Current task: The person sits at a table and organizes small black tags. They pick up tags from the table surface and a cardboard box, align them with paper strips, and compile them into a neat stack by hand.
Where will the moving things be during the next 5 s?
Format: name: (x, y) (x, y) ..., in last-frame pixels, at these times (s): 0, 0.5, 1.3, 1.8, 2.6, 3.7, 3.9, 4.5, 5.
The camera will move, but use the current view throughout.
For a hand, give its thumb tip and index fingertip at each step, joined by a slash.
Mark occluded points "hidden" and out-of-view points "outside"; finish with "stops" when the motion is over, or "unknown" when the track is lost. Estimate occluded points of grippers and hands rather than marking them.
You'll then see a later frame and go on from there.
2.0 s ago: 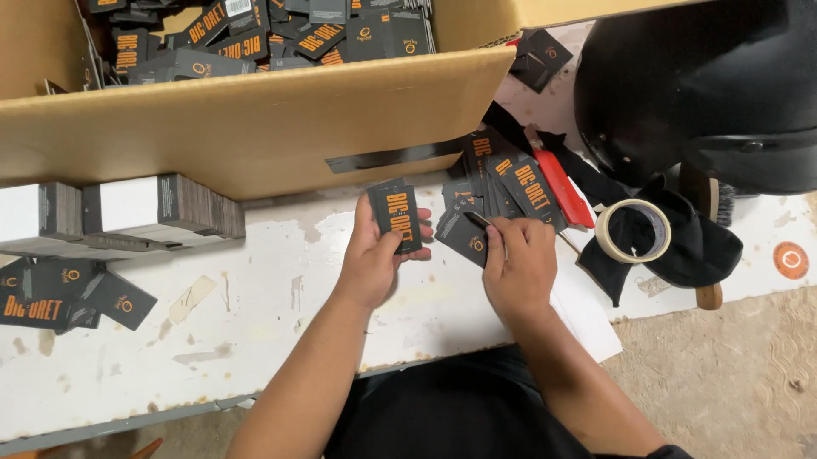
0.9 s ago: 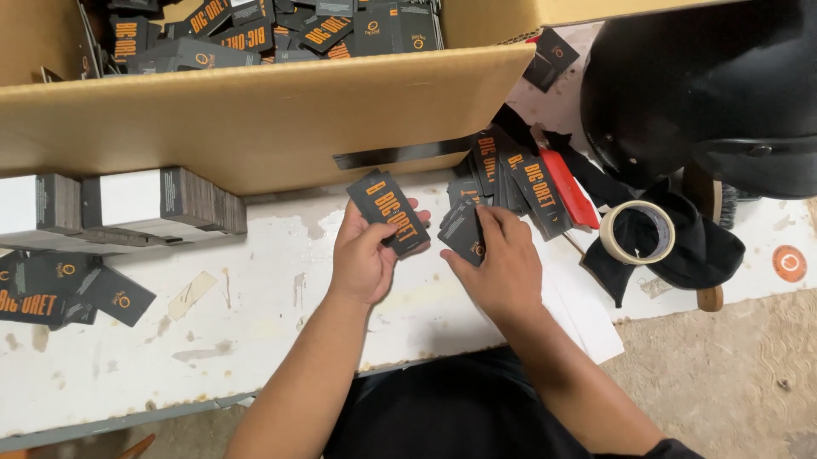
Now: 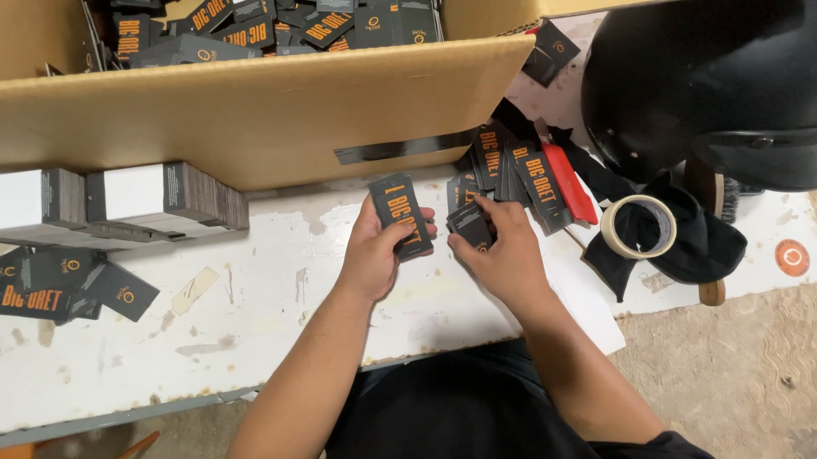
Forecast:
stack of black tags: (401, 218) (408, 220) (395, 211) (423, 224) (394, 223) (359, 248) (359, 249) (363, 246) (363, 254)
few black tags with orange print: (470, 227) (485, 223) (420, 224) hidden hidden hidden hidden hidden hidden
left hand: (410, 228)/(406, 195) (414, 230)/(412, 197) (409, 226)/(399, 189) (430, 230)/(421, 200) (379, 228)/(381, 194) (348, 260)/(349, 237) (348, 262)/(350, 238) (336, 256)/(345, 229) (364, 268)/(360, 241)
right hand: (454, 241)/(479, 200) (492, 214)/(507, 175) (423, 248)/(442, 233) (447, 228)/(457, 207) (417, 217)/(420, 205) (379, 239)/(380, 228) (379, 242)/(381, 233) (391, 229)/(391, 223) (368, 250)/(374, 245)

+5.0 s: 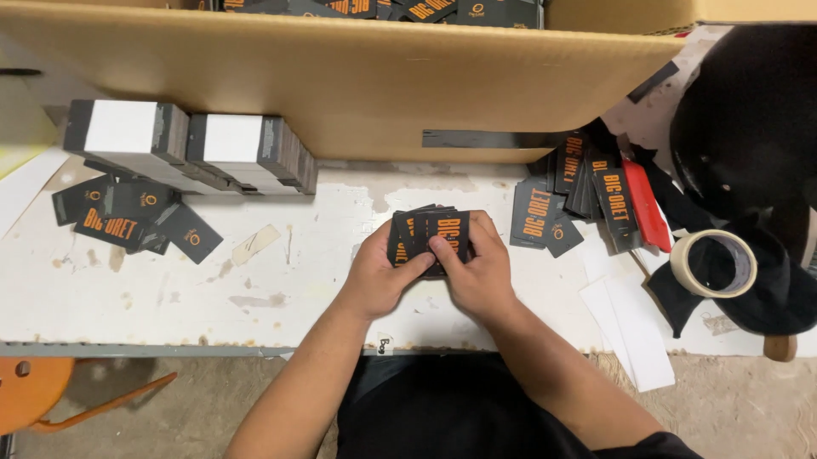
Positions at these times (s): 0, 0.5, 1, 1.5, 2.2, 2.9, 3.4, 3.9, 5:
stack of black tags: (429, 240) (417, 239) (387, 219) (402, 216) (393, 222) (423, 231) (447, 246) (438, 241) (447, 245)
few black tags with orange print: (534, 215) (532, 211) (500, 217) (460, 232) (481, 236) (468, 249) hidden hidden hidden
bunch of black tags with orange print: (615, 204) (615, 204) (615, 204) (615, 204) (615, 204) (615, 204) (615, 204) (611, 187) (590, 195)
left hand: (428, 253)/(428, 226) (414, 251)/(418, 222) (385, 230)/(388, 201) (432, 238)/(415, 208) (417, 227)/(404, 219) (421, 246)/(434, 230) (454, 258)/(453, 233) (452, 256)/(452, 231) (459, 259)/(460, 232)
right hand: (436, 236)/(440, 232) (508, 224)/(536, 214) (485, 237)/(515, 204) (462, 258)/(504, 186) (494, 230)/(514, 227) (461, 244)/(469, 226) (463, 238)/(479, 239) (542, 212)/(597, 184) (567, 209)/(618, 174)

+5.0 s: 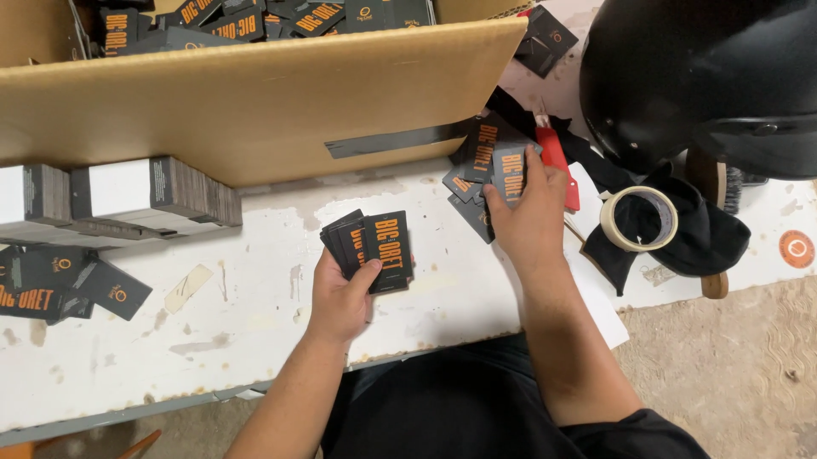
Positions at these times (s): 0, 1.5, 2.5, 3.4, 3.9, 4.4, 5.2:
stack of black tags: (370, 250) (354, 240) (326, 233) (307, 234) (350, 243) (362, 240) (357, 241)
bunch of black tags with orange print: (513, 173) (440, 197) (438, 206) (400, 250) (386, 240) hidden hidden
left hand: (385, 262)/(380, 235) (375, 252)/(368, 231) (355, 244)/(342, 230) (340, 245)/(323, 224) (350, 244)/(348, 219) (363, 255)/(353, 221) (363, 248)/(341, 222)
right hand: (490, 191)/(531, 150) (429, 180)/(452, 181) (419, 207)/(447, 186) (375, 264)/(401, 239) (388, 236)/(381, 205) (372, 235)/(372, 207) (387, 239)/(386, 233)

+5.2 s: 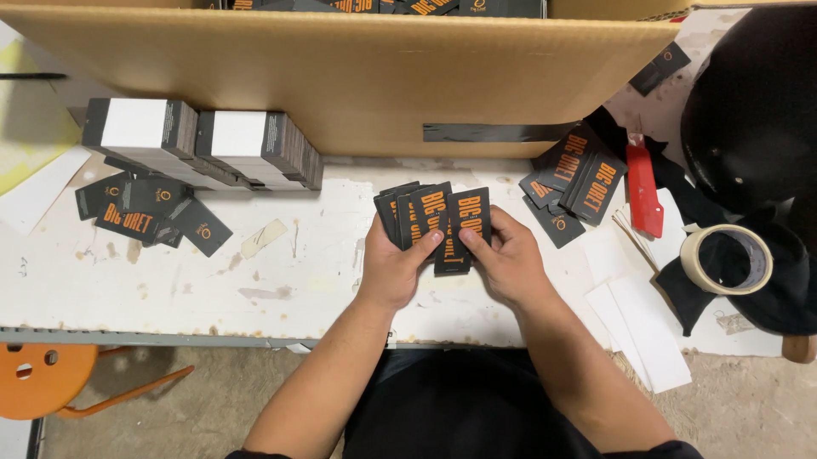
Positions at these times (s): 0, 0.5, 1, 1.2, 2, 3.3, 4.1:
stack of black tags: (430, 226) (441, 223) (439, 223) (443, 221) (447, 223) (472, 219) (465, 227)
left hand: (436, 233)/(420, 204) (443, 236)/(427, 217) (442, 234)/(429, 214) (430, 229)/(430, 212) (428, 231)/(434, 218) outside (480, 241)/(442, 177)
right hand: (460, 229)/(458, 223) (461, 224)/(461, 213) (465, 221)/(465, 209) (473, 217)/(470, 204) (490, 211)/(483, 202) (476, 221)/(471, 199) (473, 236)/(494, 180)

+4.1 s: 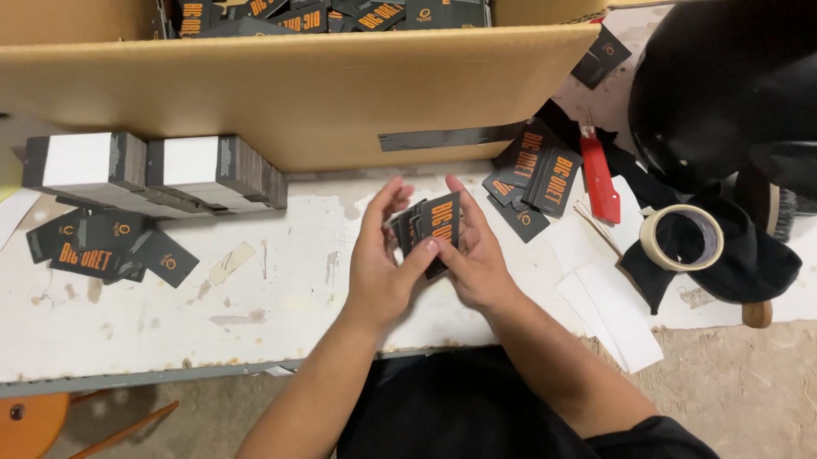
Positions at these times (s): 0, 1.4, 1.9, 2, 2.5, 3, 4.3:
stack of black tags: (428, 231) (405, 239) (423, 235) (426, 234) (417, 236) (403, 240) (403, 240)
few black tags with orange print: (555, 180) (573, 170) (475, 216) (460, 221) hidden hidden hidden
left hand: (439, 243)/(399, 184) (390, 216)/(405, 188) (428, 251)/(416, 190) (428, 253)/(416, 193) (426, 250)/(418, 197) (399, 258)/(397, 198) (403, 237)/(407, 193)
right hand: (437, 239)/(454, 183) (560, 173)/(608, 144) (472, 216)/(471, 209) (452, 224)/(452, 216) (433, 239)/(448, 203) (540, 195)/(556, 172) (424, 247)/(425, 241)

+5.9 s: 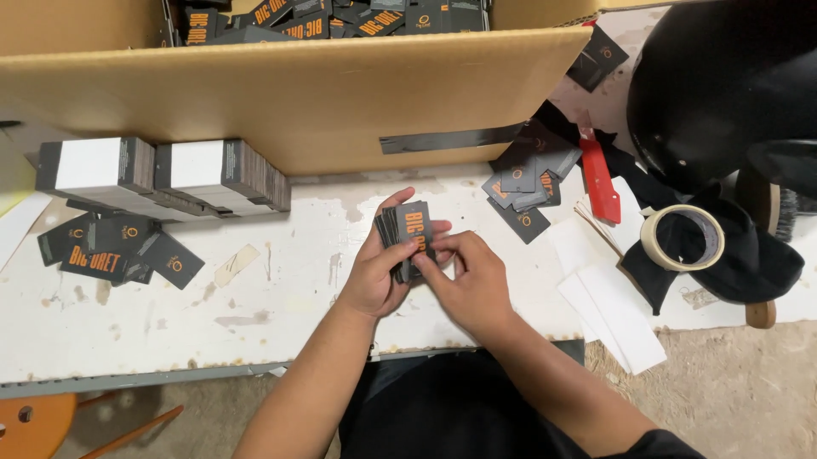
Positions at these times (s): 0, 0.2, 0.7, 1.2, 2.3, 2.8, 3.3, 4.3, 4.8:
stack of black tags: (406, 238) (414, 249) (427, 266) (426, 274) (427, 285) (429, 268) (436, 261) stops
left hand: (414, 244)/(410, 195) (424, 248)/(413, 198) (419, 239)/(419, 195) (442, 266)/(416, 202) (421, 251)/(414, 204) (444, 295)/(429, 200) (449, 306)/(437, 205) (441, 277)/(428, 200) (438, 267)/(426, 201)
right hand: (414, 258)/(432, 249) (409, 309)/(429, 225) (409, 317)/(412, 218) (410, 313)/(409, 227) (409, 319)/(412, 232) (413, 303)/(438, 218) (419, 303)/(447, 214) (415, 325)/(443, 204) (415, 336)/(444, 201)

